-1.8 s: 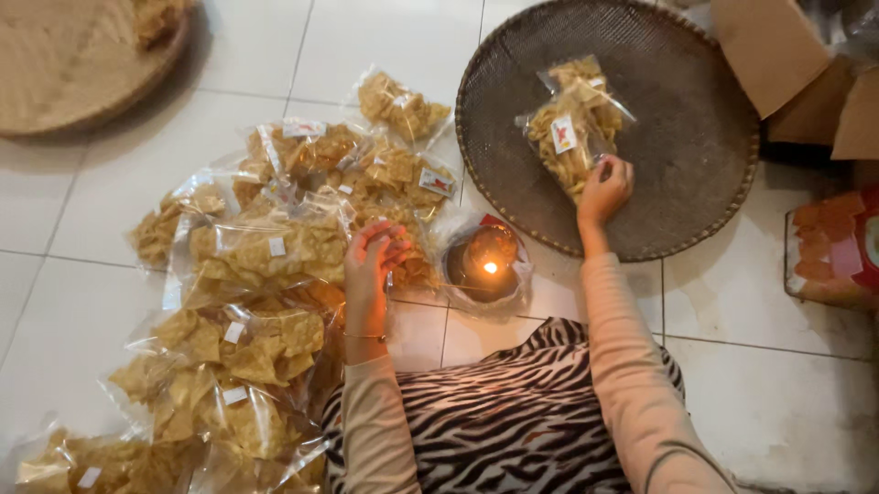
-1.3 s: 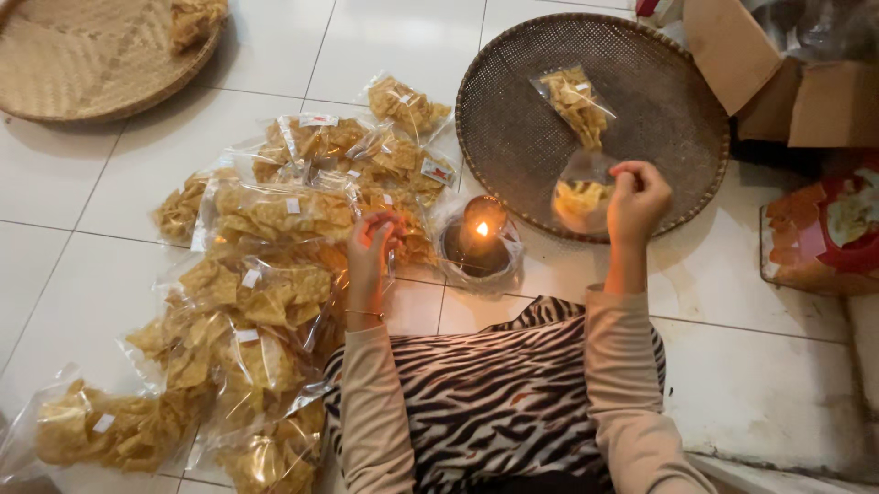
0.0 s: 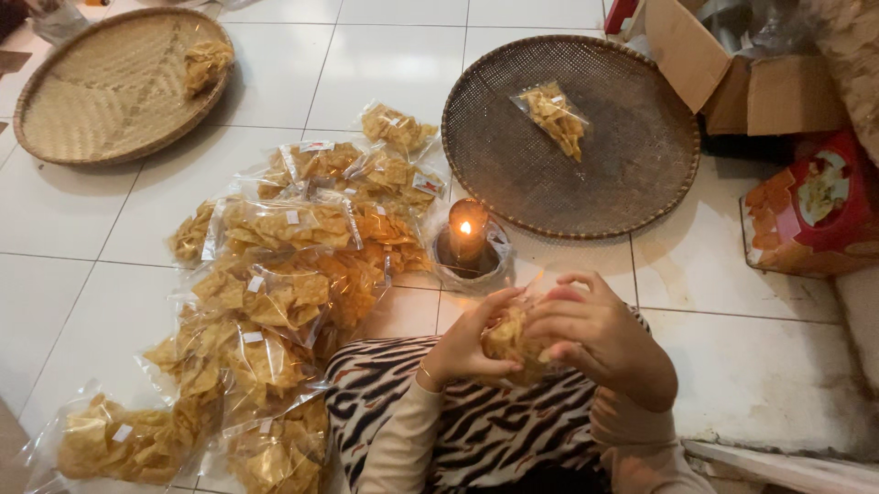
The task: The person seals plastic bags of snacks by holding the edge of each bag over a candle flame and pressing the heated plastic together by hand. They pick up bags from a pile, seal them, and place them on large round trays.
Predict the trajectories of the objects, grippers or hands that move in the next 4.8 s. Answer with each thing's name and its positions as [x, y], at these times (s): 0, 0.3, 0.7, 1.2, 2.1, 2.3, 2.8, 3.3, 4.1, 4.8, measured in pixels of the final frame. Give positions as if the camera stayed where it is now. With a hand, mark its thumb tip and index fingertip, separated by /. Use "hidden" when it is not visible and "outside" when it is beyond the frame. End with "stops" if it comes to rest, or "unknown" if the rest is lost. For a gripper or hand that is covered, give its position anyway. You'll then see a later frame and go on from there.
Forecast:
clear plastic bag of yellow chips with label: [516, 340] [520, 349] [498, 381] [500, 462] [500, 463] [497, 460] [491, 464] [484, 474] [471, 393] [469, 329]
left hand: [519, 371]/[520, 289] [530, 386]/[523, 288] [505, 411]/[458, 318] [518, 455]/[500, 389] [493, 409]/[491, 412] [477, 405]/[478, 412] [449, 431]/[447, 449] [456, 427]/[453, 422] [450, 327]/[448, 325] [461, 264]/[473, 265]
right hand: [552, 357]/[530, 334] [549, 393]/[529, 360] [552, 384]/[550, 326] [504, 441]/[510, 430] [528, 427]/[544, 422] [551, 403]/[570, 415] [536, 412]/[558, 424] [485, 438]/[493, 420] [484, 326]/[485, 329] [478, 260]/[478, 266]

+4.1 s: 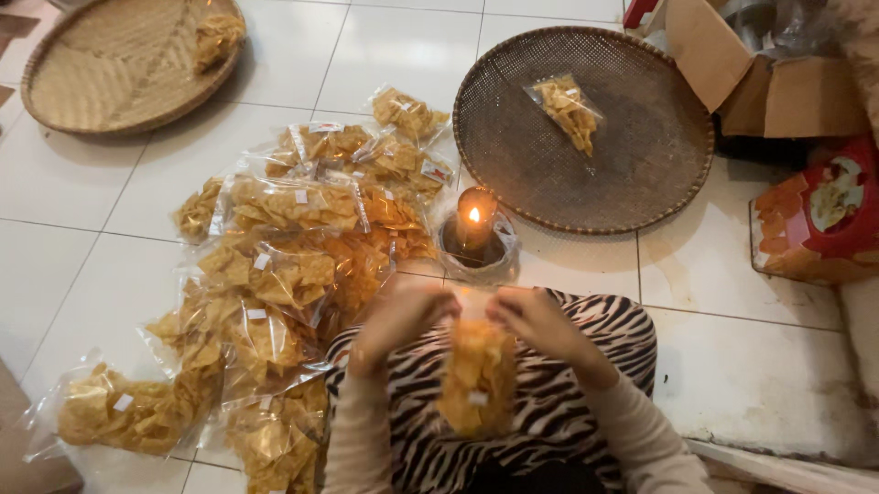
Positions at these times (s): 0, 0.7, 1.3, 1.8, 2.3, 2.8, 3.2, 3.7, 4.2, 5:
clear plastic bag of yellow chips with label: [478, 373] [478, 319] [476, 312] [475, 311] [477, 308] [479, 309] [481, 310] [483, 311] stops
left hand: [458, 309]/[456, 308] [470, 249]/[482, 252] [462, 247]/[460, 250] [461, 243]/[453, 249] [464, 242]/[454, 247] [469, 243]/[458, 248] [471, 243]/[460, 248] stops
right hand: [491, 310]/[492, 314] [487, 246]/[486, 253] [488, 246]/[487, 250] [487, 243]/[486, 248] [491, 244]/[490, 249] [496, 244]/[494, 248] [499, 246]/[499, 252] [505, 247]/[504, 252] [510, 251]/[508, 255] [517, 256]/[516, 257]

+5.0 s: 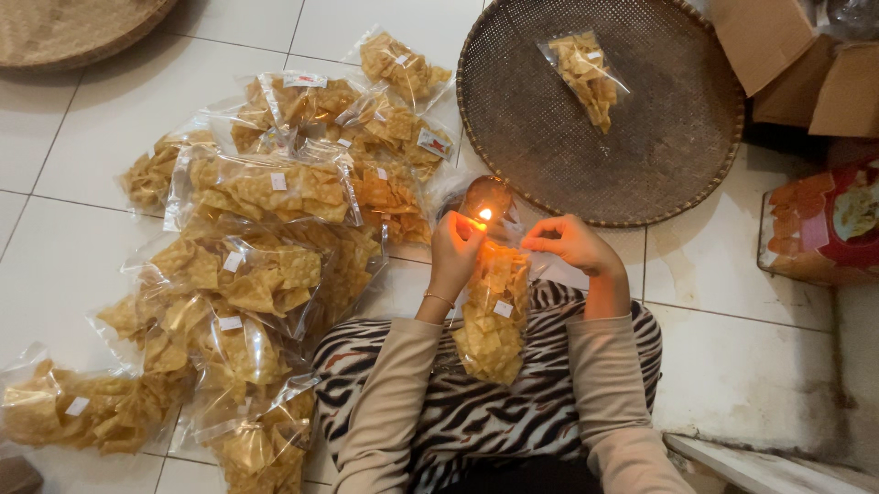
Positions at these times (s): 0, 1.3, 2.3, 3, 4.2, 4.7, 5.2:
clear plastic bag of yellow chips with label: [493, 310] [496, 312] [500, 327] [498, 338] [498, 331] [496, 329] [486, 314]
left hand: [481, 228]/[472, 232] [483, 224]/[473, 232] [479, 239]/[475, 241] [484, 249]/[479, 251] [475, 242]/[471, 244] [479, 243]/[476, 241] [467, 235]/[468, 235]
right hand: [528, 246]/[527, 246] [531, 249]/[532, 252] [526, 264]/[505, 227] [518, 282]/[490, 246] [521, 262]/[502, 247] [510, 250]/[509, 253] [502, 240]/[501, 243]

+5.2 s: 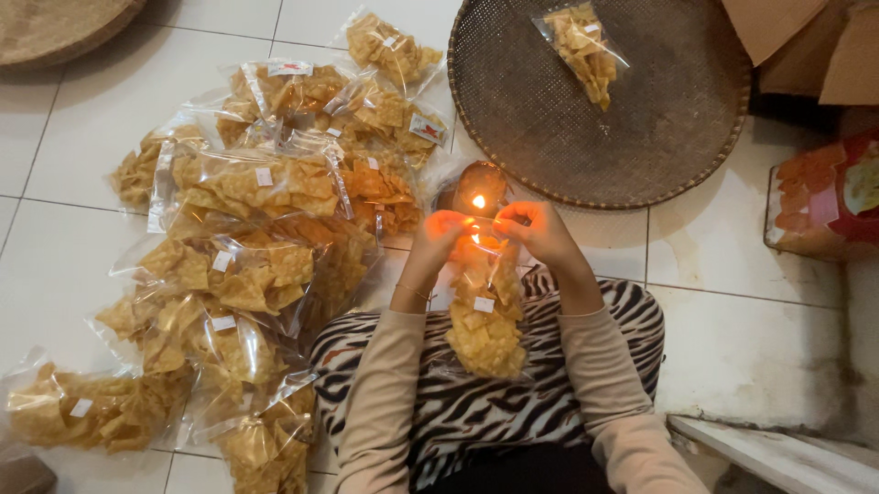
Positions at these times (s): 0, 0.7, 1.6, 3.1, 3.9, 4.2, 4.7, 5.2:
clear plastic bag of yellow chips with label: [485, 302] [477, 293] [474, 293] [470, 294] [468, 294] [465, 294] [464, 296] [468, 301]
left hand: [463, 222]/[464, 221] [459, 215]/[456, 219] [451, 213]/[450, 218] [438, 213]/[431, 222] [428, 210]/[423, 223] [426, 215]/[420, 226] [420, 221]/[417, 228] [431, 220]/[428, 226]

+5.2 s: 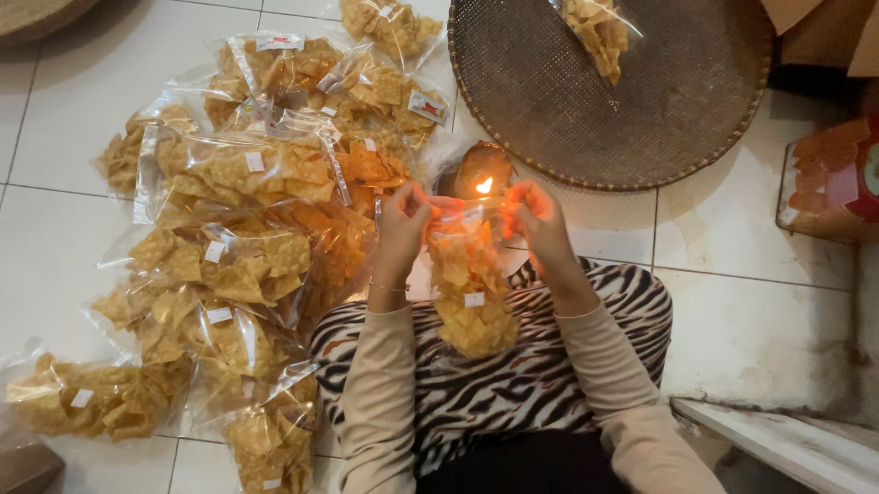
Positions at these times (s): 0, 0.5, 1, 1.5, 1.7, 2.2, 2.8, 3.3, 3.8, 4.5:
clear plastic bag of yellow chips with label: [471, 285] [472, 305] [473, 310] [459, 298] [462, 295] [465, 285] [463, 285] [463, 286] [463, 287] [467, 299]
left hand: [431, 202]/[429, 208] [452, 228]/[440, 227] [453, 229]/[443, 232] [444, 219]/[444, 208] [459, 213]/[455, 211] [451, 202]/[446, 205] [448, 200]/[443, 204] [446, 202]/[439, 205] [444, 204]/[437, 208] [454, 221]/[446, 220]
right hand: [506, 202]/[509, 198] [527, 241]/[504, 221] [511, 240]/[498, 228] [490, 219]/[491, 219] [490, 215]/[492, 219] [488, 202]/[494, 206] [486, 201]/[492, 206] [484, 203]/[489, 207] [482, 203]/[488, 209] [499, 224]/[507, 220]

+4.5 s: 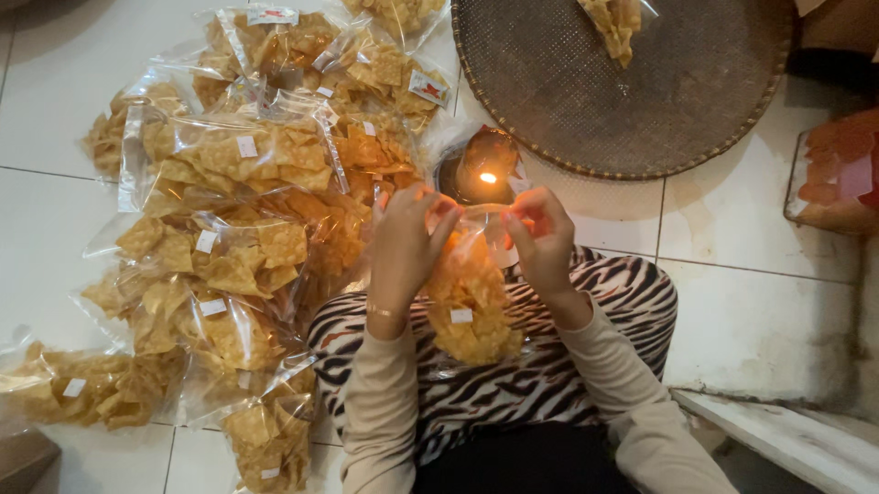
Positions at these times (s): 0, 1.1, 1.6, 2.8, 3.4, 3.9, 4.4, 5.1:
clear plastic bag of yellow chips with label: [470, 294] [469, 304] [470, 310] [496, 272] stops
left hand: [458, 212]/[449, 211] [459, 235]/[450, 235] [470, 236]/[460, 234] [471, 193]/[471, 194] stops
right hand: [505, 214]/[513, 210] [509, 233]/[503, 214] [501, 238]/[494, 224] [521, 189]/[515, 193] [521, 185]/[517, 188] [525, 187]/[521, 190] [529, 190]/[526, 192] [535, 193]/[535, 195]

